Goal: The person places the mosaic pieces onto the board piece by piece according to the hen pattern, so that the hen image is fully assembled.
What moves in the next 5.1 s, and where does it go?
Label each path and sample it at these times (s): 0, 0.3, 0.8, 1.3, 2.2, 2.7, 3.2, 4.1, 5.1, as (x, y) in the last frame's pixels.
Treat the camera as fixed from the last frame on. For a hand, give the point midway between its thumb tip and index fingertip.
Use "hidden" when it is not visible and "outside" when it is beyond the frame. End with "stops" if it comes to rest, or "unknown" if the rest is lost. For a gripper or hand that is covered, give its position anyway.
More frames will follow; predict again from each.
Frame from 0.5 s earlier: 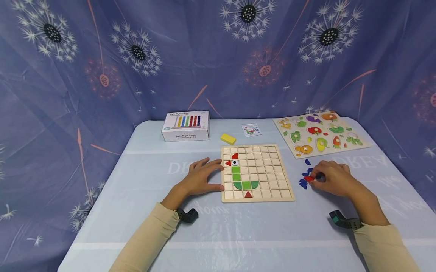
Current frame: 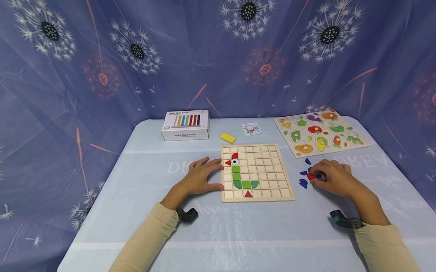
red quarter-circle mosaic piece: (311, 177) (310, 177) (310, 175) (295, 175) (254, 172) (249, 172) (246, 175) stops
right hand: (313, 181) (314, 181) (314, 180) (299, 180) (257, 176) (251, 177) (249, 179) (248, 179) (261, 176)

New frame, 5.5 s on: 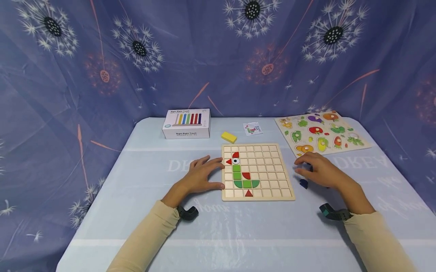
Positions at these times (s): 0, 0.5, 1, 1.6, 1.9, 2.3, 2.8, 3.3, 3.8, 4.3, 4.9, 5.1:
red square mosaic piece: (326, 173) (326, 173) (326, 173) (327, 172) (327, 171) (328, 171) (320, 167) (284, 166) (256, 174) stops
right hand: (298, 170) (331, 175) (331, 175) (334, 175) (334, 175) (334, 174) (326, 172) (289, 170) (260, 177) stops

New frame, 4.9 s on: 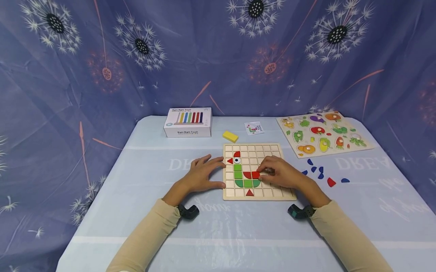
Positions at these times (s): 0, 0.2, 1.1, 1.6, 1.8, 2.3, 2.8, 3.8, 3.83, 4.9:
right hand: (259, 178) (259, 177) (259, 177) (259, 177) (259, 177) (277, 180) (329, 179) (334, 185) (335, 185) (329, 188)

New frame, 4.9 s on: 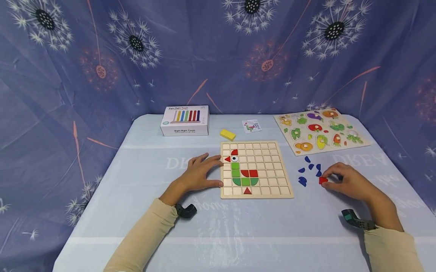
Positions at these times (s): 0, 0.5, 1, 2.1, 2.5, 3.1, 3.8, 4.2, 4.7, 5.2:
red quarter-circle mosaic piece: (324, 181) (323, 180) (320, 178) (277, 171) (263, 171) stops
right hand: (326, 185) (326, 185) (322, 183) (277, 175) (263, 175) (263, 175) (264, 175) (263, 175) (294, 165) (311, 160)

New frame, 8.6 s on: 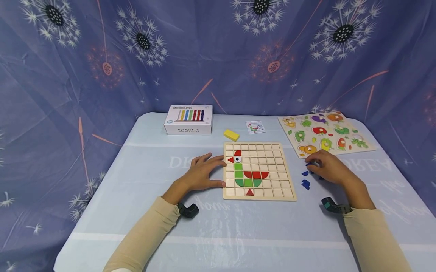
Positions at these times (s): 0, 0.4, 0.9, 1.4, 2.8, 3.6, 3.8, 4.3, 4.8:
blue semicircle mosaic piece: (309, 164) (308, 164) (307, 163) (306, 163) (277, 160) (266, 164) (266, 164) (263, 166) (263, 168)
right hand: (309, 166) (309, 166) (308, 165) (308, 166) (277, 163) (266, 167) stops

